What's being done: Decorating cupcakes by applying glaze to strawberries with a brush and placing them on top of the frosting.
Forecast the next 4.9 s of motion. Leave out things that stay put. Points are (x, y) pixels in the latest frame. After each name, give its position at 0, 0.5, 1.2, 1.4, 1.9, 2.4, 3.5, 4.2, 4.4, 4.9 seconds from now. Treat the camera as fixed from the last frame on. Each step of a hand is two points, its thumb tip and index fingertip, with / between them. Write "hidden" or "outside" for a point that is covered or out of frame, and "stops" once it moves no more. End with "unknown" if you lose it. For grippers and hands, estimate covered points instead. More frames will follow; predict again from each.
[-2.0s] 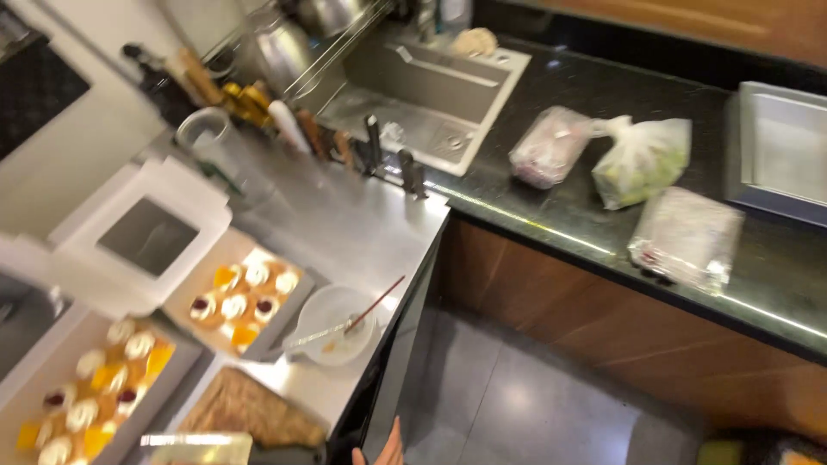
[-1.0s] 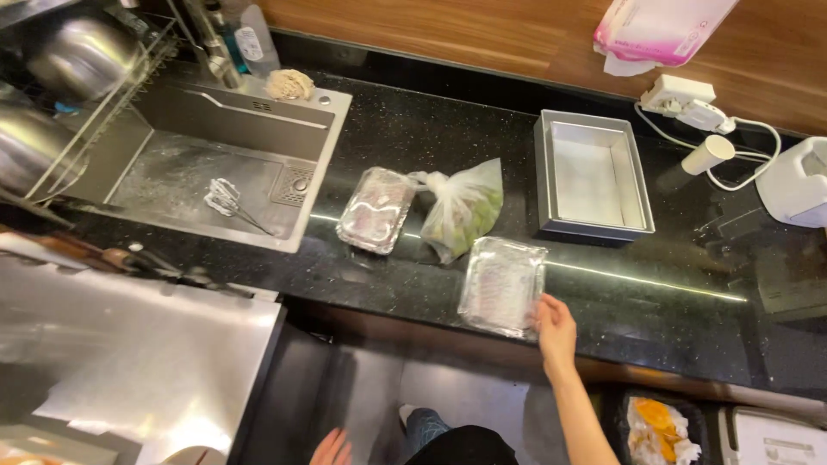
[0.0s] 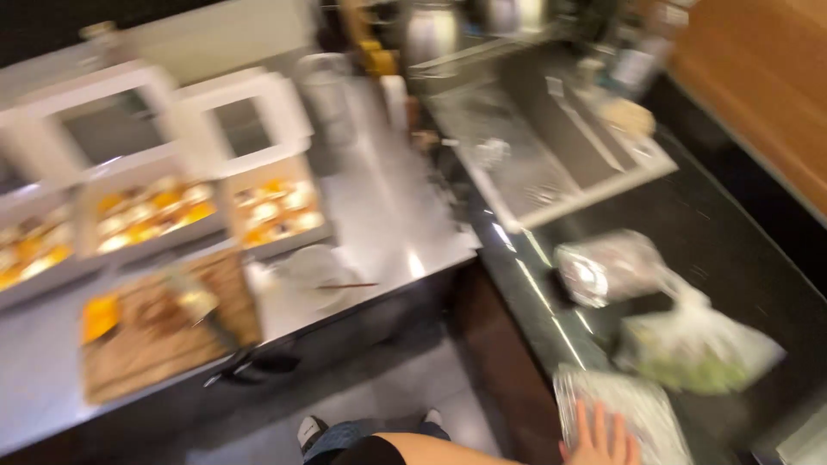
clear plastic strawberry container: (620, 420) (160, 442) outside outside (4, 370) (24, 368) stops
bubble wrap sheet: (623, 416) (144, 448) outside outside (19, 310) (313, 160) (351, 209) stops
wooden-handled glaze brush: (344, 285) (344, 285) (344, 285) (344, 285) (344, 285) (344, 285) (304, 292) (345, 278) (394, 255) (92, 300)
left hand: (550, 429)/(553, 388) (66, 436)/(93, 382) outside outside outside outside outside outside outside/(14, 337) (22, 360)/(26, 361)

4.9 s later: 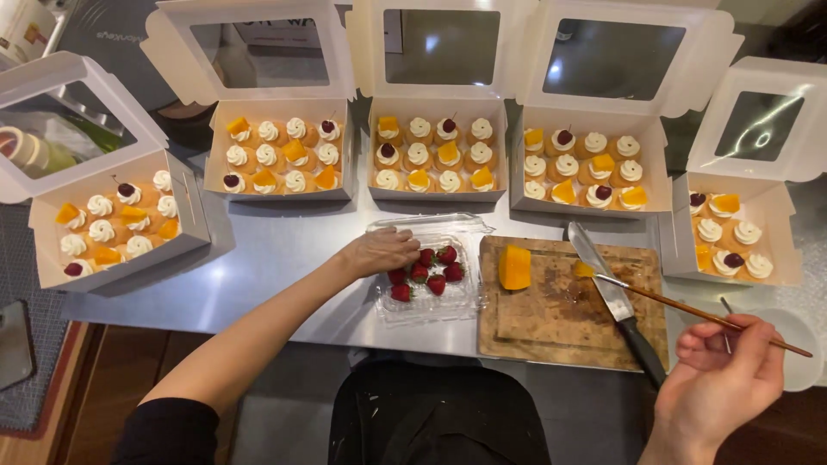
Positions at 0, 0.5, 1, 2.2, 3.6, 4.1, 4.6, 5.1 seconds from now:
wooden-handled glaze brush: (691, 310) (592, 380) (422, 259) (210, 225) (389, 269) (787, 383) (794, 384) (783, 357)
white glaze bowl with spoon: (782, 349) (782, 349) (782, 349) (782, 349) (782, 349) (782, 349) (763, 345) (710, 312)
red strawberry: hidden hidden (335, 286) (147, 244) (240, 235) (336, 271) (401, 296) (364, 281)
left hand: (401, 257)/(404, 259) (411, 255)/(413, 256) (332, 296)/(331, 275) (118, 239)/(141, 242) (217, 226)/(227, 227) unknown
right hand: (769, 325)/(731, 322) (649, 411)/(622, 400) (481, 294)/(464, 286) (235, 211)/(233, 223) (452, 292)/(434, 286) outside/(807, 395) (776, 380)/(800, 369) (739, 363)/(766, 327)

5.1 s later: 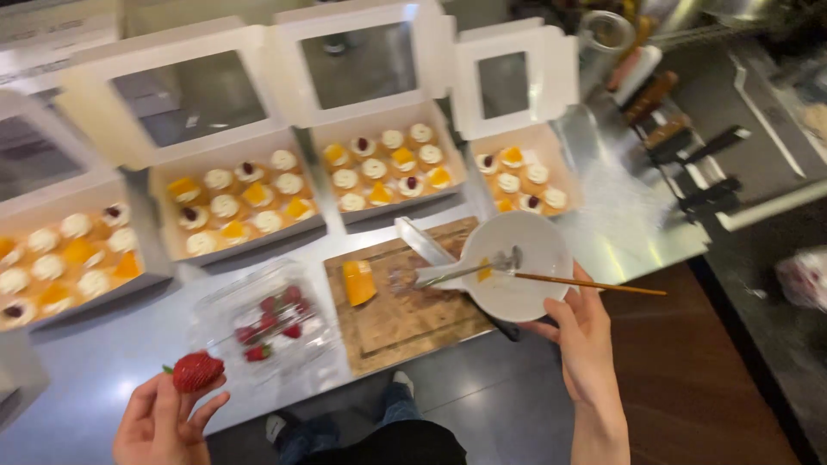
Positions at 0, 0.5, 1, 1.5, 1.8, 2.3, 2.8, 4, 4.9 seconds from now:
wooden-handled glaze brush: (575, 282) (145, 376) (140, 331) (42, 365) outside outside outside outside outside
white glaze bowl with spoon: (516, 266) (105, 395) (112, 339) stops
red strawberry: (196, 372) outside outside outside outside outside outside outside outside
left hand: (166, 381)/(176, 382) outside outside outside outside outside outside outside outside
right hand: (544, 303)/(560, 260) (133, 406)/(144, 357) (114, 345)/(156, 309) (52, 348)/(55, 356) outside outside outside outside outside

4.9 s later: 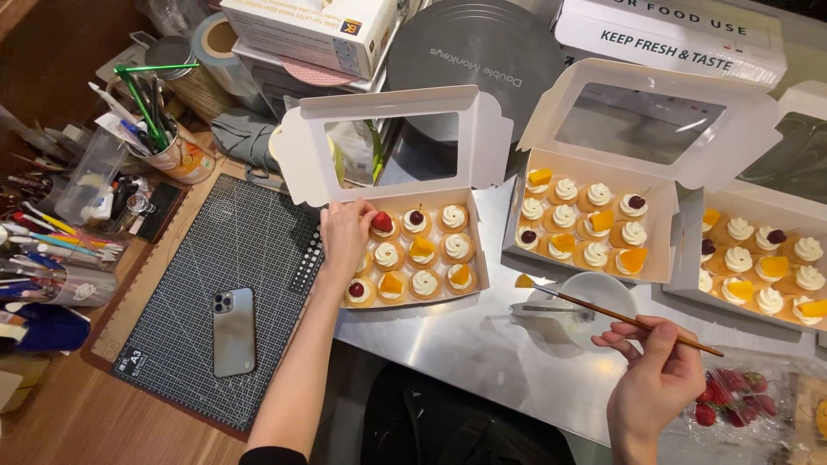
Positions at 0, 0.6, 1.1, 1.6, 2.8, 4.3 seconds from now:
wooden-handled glaze brush: (618, 316) (651, 356) (615, 345) (642, 358) outside (710, 418)
left hand: (374, 212)/(372, 216) (364, 204)/(362, 206) (510, 321)/(510, 303) (551, 350)/(551, 329) (664, 394)/(660, 395) (555, 342)/(551, 341)
right hand: (673, 324)/(644, 323) (681, 363)/(663, 359) (629, 351)/(619, 348) (649, 356)/(642, 356) outside (793, 456)/(740, 431)

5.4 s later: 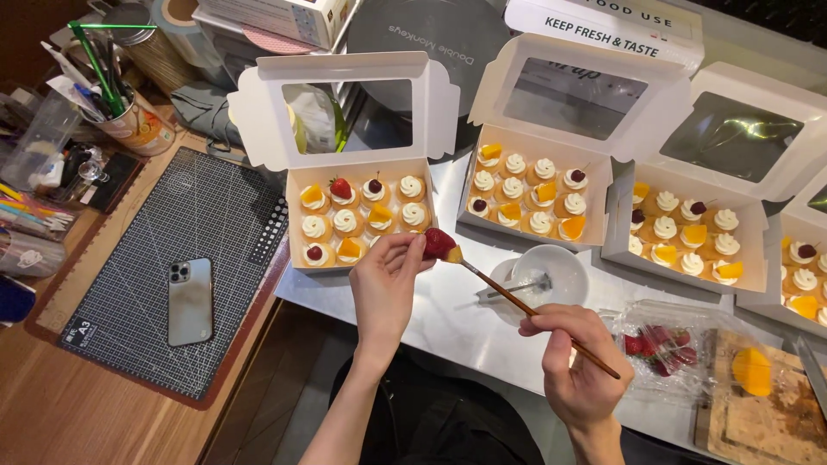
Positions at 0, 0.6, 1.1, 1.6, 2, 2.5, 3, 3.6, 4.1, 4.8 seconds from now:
wooden-handled glaze brush: (532, 314) (494, 316) (485, 303) (487, 294) (551, 296) (595, 318) (646, 319) (586, 309) (575, 306) outside
red strawberry: (438, 243) (420, 258) (396, 274) (396, 267) (404, 208) (417, 214) stops
left hand: (421, 239)/(423, 242) (401, 254)/(403, 256) (381, 272)/(383, 272) (385, 268)/(385, 266) (400, 205)/(399, 204) (419, 204)/(417, 206) (421, 187)/(416, 185) (364, 394)/(369, 396) (456, 359)/(454, 361) (641, 356)/(694, 349)
right hand: (561, 327)/(541, 326) (521, 331)/(501, 326) (514, 308)/(495, 307) (516, 299)/(495, 299) (587, 305)/(565, 305) (634, 331)/(612, 327) (678, 331)/(658, 327) (600, 310)/(583, 313) (588, 311)/(574, 309) outside

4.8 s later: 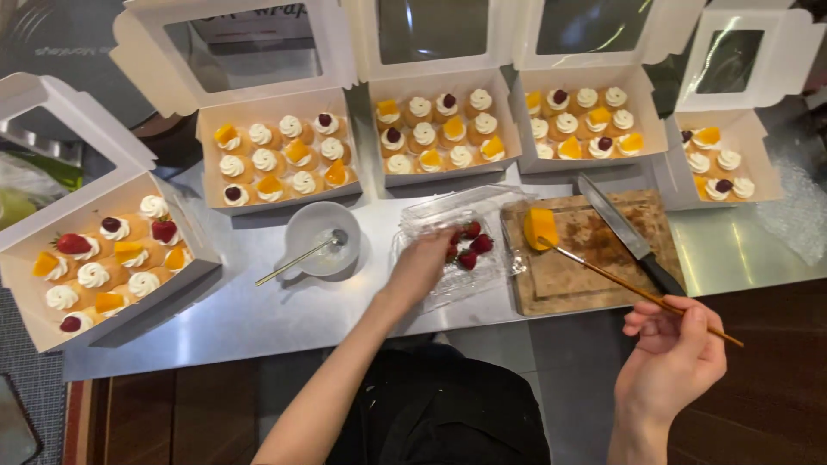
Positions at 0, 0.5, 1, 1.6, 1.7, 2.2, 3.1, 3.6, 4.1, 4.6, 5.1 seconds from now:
wooden-handled glaze brush: (637, 291) (655, 301) (642, 280) (569, 250) (581, 245) (577, 248) (318, 276) (190, 321) (161, 320) (144, 318) (156, 303)
red strawberry: hidden (462, 259) (509, 283) (569, 313) (574, 309) (572, 315) (209, 302) (116, 316) (106, 320) (92, 328) (85, 336)
left hand: (431, 264)/(467, 235) (467, 272)/(465, 240) (514, 298)/(500, 272) (570, 326)/(549, 310) (570, 323)/(554, 305) (573, 333)/(561, 307) (191, 306)/(201, 304) (94, 320)/(110, 317) (84, 325)/(96, 326) (74, 334)/(83, 331) (68, 341)/(76, 334)
right hand: (693, 307)/(664, 302) (710, 317)/(683, 312) (695, 297)/(677, 293) (632, 263)/(607, 262) (640, 264)/(616, 261) (646, 264)/(617, 265) (355, 257)/(347, 274) (210, 315)/(205, 323) (181, 313)/(176, 325) (162, 304)/(161, 313) (175, 285)/(175, 297)

